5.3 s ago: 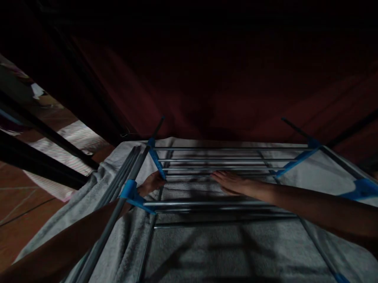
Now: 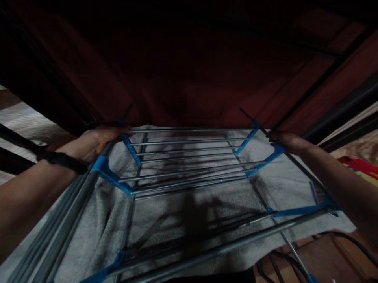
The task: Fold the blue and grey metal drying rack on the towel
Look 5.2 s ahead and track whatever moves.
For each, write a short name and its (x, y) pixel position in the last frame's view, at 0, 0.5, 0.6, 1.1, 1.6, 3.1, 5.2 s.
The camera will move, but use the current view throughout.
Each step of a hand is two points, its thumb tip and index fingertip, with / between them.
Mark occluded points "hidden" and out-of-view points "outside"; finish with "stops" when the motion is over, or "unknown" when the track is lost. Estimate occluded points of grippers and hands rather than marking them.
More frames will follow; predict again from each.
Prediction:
left hand: (135, 126)/(134, 129) (133, 128)/(132, 127) (133, 127)/(131, 128) (110, 136)/(118, 142) (113, 152)/(124, 154) (116, 149)/(122, 158) (115, 150)/(125, 160)
right hand: (270, 134)/(266, 133) (261, 137)/(258, 134) (260, 137)/(259, 134) (229, 167)/(219, 159) (184, 177)/(177, 175) (158, 190)/(155, 190) unknown

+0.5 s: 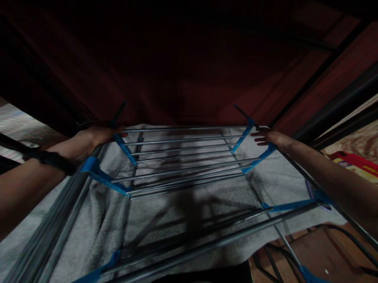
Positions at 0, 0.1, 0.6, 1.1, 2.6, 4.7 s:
left hand: (125, 127)/(125, 126) (126, 126)/(125, 127) (101, 135)/(110, 142) (105, 152)/(116, 154) (106, 149)/(114, 158) (106, 150)/(117, 160)
right hand: (256, 134)/(254, 131) (255, 134)/(255, 131) (224, 165)/(213, 157) (178, 176)/(172, 174) (153, 189)/(151, 189) unknown

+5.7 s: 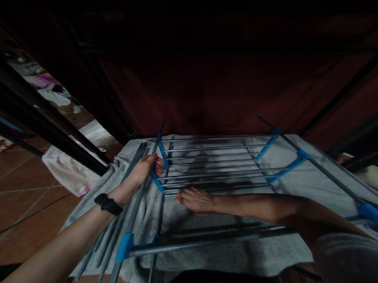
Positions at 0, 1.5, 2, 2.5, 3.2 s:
blue and grey metal drying rack: (216, 189) (223, 199) (223, 195) stops
thin grey metal rod: (219, 191) (223, 183) (229, 174) (230, 171) (229, 167)
right hand: (187, 203)/(179, 200) (196, 186)/(199, 189) (196, 176)/(197, 176) (196, 174)/(197, 174) (195, 172)/(197, 173)

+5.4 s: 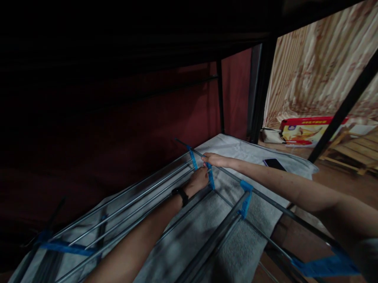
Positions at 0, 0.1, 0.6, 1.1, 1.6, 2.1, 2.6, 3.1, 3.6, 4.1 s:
blue and grey metal drying rack: (186, 220) (186, 219) (186, 219) (187, 219) (187, 219) (188, 218) (181, 223) (174, 228) stops
thin grey metal rod: (151, 211) (151, 211) (152, 209) (151, 210) (150, 211) (150, 210) (142, 217) (150, 211) (149, 211) (145, 212)
left hand: (208, 173)/(211, 174) (210, 172)/(210, 173) (210, 169)/(208, 171) (210, 167)/(208, 172) (209, 167)/(207, 170) (209, 166)/(207, 168) (204, 173)/(201, 170) (154, 195)/(158, 200) (165, 199)/(164, 204) (166, 200)/(164, 203)

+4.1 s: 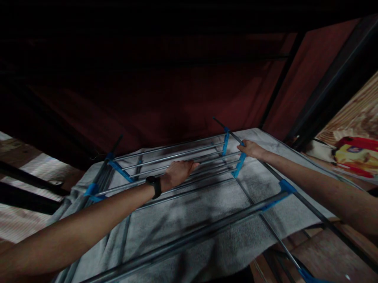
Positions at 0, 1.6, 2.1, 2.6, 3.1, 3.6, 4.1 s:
left hand: (198, 166)/(192, 168) (112, 183)/(108, 187) unknown

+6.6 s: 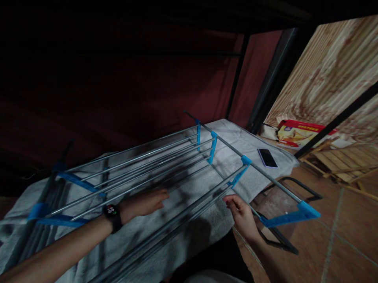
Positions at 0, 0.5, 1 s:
left hand: (163, 203)/(170, 200) (164, 197)/(173, 178) (218, 221)/(228, 212)
right hand: (228, 200)/(224, 202) (219, 197)/(213, 197) (221, 191)/(215, 191)

